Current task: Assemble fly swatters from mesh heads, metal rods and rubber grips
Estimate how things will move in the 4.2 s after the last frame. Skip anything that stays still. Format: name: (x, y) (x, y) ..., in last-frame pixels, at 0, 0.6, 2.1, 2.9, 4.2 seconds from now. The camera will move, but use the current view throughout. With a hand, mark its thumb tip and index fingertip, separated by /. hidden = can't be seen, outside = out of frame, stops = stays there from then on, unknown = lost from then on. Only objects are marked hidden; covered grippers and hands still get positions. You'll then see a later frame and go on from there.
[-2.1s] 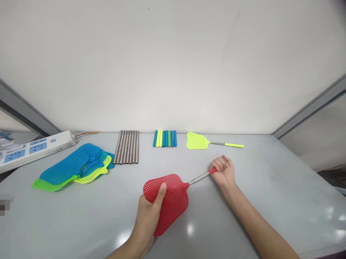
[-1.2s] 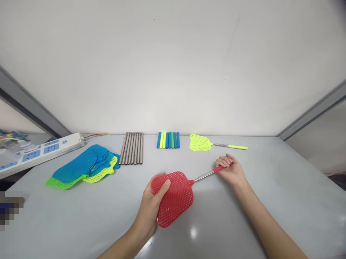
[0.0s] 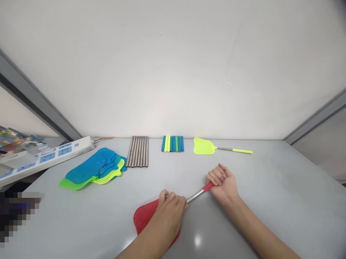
red fly swatter with telescopic metal rod: (181, 206) (177, 207) (176, 206) (176, 206) (173, 208)
left hand: (183, 203)/(184, 214) (182, 205)/(182, 220) (183, 203)/(180, 218) (183, 204)/(179, 218) (181, 205)/(175, 221)
right hand: (220, 165)/(225, 178) (218, 169)/(223, 183) (217, 168)/(222, 181) (217, 168)/(222, 181) (215, 174)/(221, 188)

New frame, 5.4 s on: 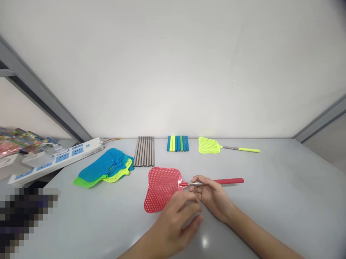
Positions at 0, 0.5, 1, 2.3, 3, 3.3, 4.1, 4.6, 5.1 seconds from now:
red fly swatter with telescopic metal rod: (182, 184) (184, 181) (179, 188) (182, 197) (181, 196) (182, 196) (181, 193) (178, 191) (174, 189)
left hand: (198, 217)/(205, 212) (193, 198)/(196, 205) unknown
right hand: (202, 178)/(195, 182) (204, 176)/(196, 180) (197, 182)/(188, 188) (192, 195)/(200, 209) (192, 196)/(201, 206) (192, 195)/(202, 207) (195, 192)/(204, 203) (196, 191)/(205, 200) (196, 188)/(207, 198)

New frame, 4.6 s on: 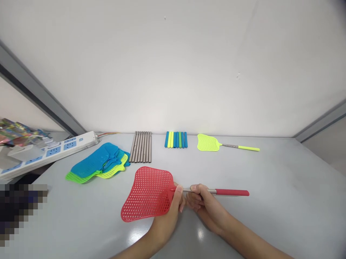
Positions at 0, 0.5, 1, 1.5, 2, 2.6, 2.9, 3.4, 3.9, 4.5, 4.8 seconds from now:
red fly swatter with telescopic metal rod: (175, 189) (171, 187) (169, 185) (169, 185) (167, 186) (167, 187) (167, 187) (162, 190) (160, 193) (158, 208) (158, 222)
left hand: (181, 188)/(178, 207) (177, 186)/(172, 203) (176, 184)/(171, 201) (174, 183)/(171, 200) (170, 181)/(175, 200) (168, 182)/(179, 201) (169, 183)/(179, 203) (182, 189)/(185, 201) (186, 192)/(188, 207) (192, 202)/(193, 213) (190, 209)/(190, 222)
right hand: (193, 189)/(202, 200) (194, 186)/(204, 197) (196, 184)/(206, 196) (196, 185)/(206, 197) (195, 185)/(201, 200) (194, 185)/(201, 202) (194, 185)/(201, 202) (191, 188)/(195, 206) (190, 190)/(195, 209) (190, 194)/(198, 214) (189, 201)/(200, 217)

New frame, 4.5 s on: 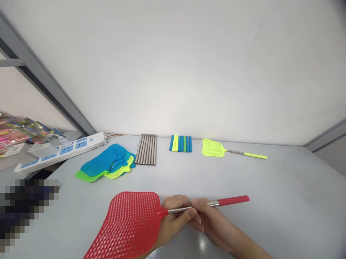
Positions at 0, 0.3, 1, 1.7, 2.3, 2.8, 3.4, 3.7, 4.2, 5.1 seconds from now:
red fly swatter with telescopic metal rod: (162, 212) (162, 227) (165, 221) (161, 211) (158, 204) (157, 197) (135, 208) (137, 203) (138, 202) (138, 193)
left hand: (197, 209)/(197, 220) (194, 216)/(194, 230) unknown
right hand: (195, 200)/(202, 221) (193, 207)/(204, 225) (199, 203)/(212, 213) (207, 192)/(220, 200) (211, 185)/(224, 194) (209, 184)/(220, 198) (195, 198)/(199, 220) (194, 199)/(198, 222) (196, 200)/(204, 216) (200, 193)/(212, 208)

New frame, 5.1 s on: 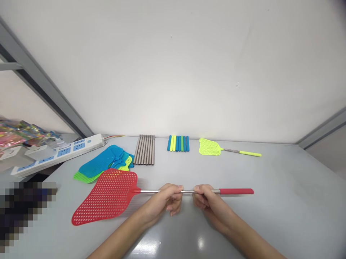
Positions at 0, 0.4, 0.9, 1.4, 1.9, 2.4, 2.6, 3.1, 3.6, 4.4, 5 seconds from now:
red fly swatter with telescopic metal rod: (136, 191) (137, 188) (137, 185) (136, 185) (135, 186) (123, 196) (120, 202) (110, 222) (104, 243) (119, 237) (133, 232)
left hand: (183, 186)/(173, 202) (181, 184)/(170, 198) (179, 182)/(167, 195) (177, 180)/(163, 195) (171, 175)/(166, 198) (188, 194)/(188, 203) (192, 201)/(191, 208) (195, 205)/(194, 214) (194, 206)/(200, 224) (196, 207)/(200, 225) (195, 209)/(200, 230)
right hand: (196, 189)/(208, 203) (199, 186)/(210, 199) (201, 185)/(212, 197) (202, 182)/(215, 196) (201, 186)/(211, 199) (195, 189)/(201, 208) (192, 193)/(198, 212) (192, 194)/(197, 214) (192, 198)/(198, 216) (193, 197)/(200, 219) (190, 197)/(195, 224)

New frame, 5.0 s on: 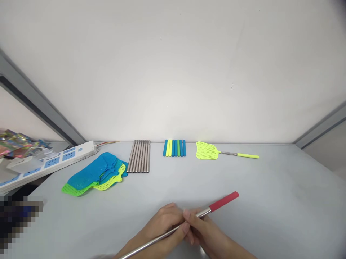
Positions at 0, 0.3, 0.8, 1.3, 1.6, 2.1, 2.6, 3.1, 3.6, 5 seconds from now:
red fly swatter with telescopic metal rod: (123, 257) (139, 251) (113, 251) (92, 253) (92, 248) (87, 248) (96, 231) (104, 194) (100, 192) (68, 235)
left hand: (191, 225)/(198, 248) (192, 224)/(197, 251) (192, 212)/(201, 233) (185, 208)/(178, 238) (182, 207)/(173, 234) (177, 205)/(169, 231) (178, 202)/(171, 219) (168, 189)/(170, 211) (173, 193)/(174, 210) (182, 206)/(181, 230)
right hand: (186, 210)/(193, 241) (186, 212)/(198, 239) (190, 210)/(203, 226) (194, 204)/(207, 218) (197, 201)/(210, 212) (201, 192)/(214, 204) (200, 190)/(213, 207) (198, 190)/(205, 210) (195, 194)/(199, 215) (190, 210)/(200, 226)

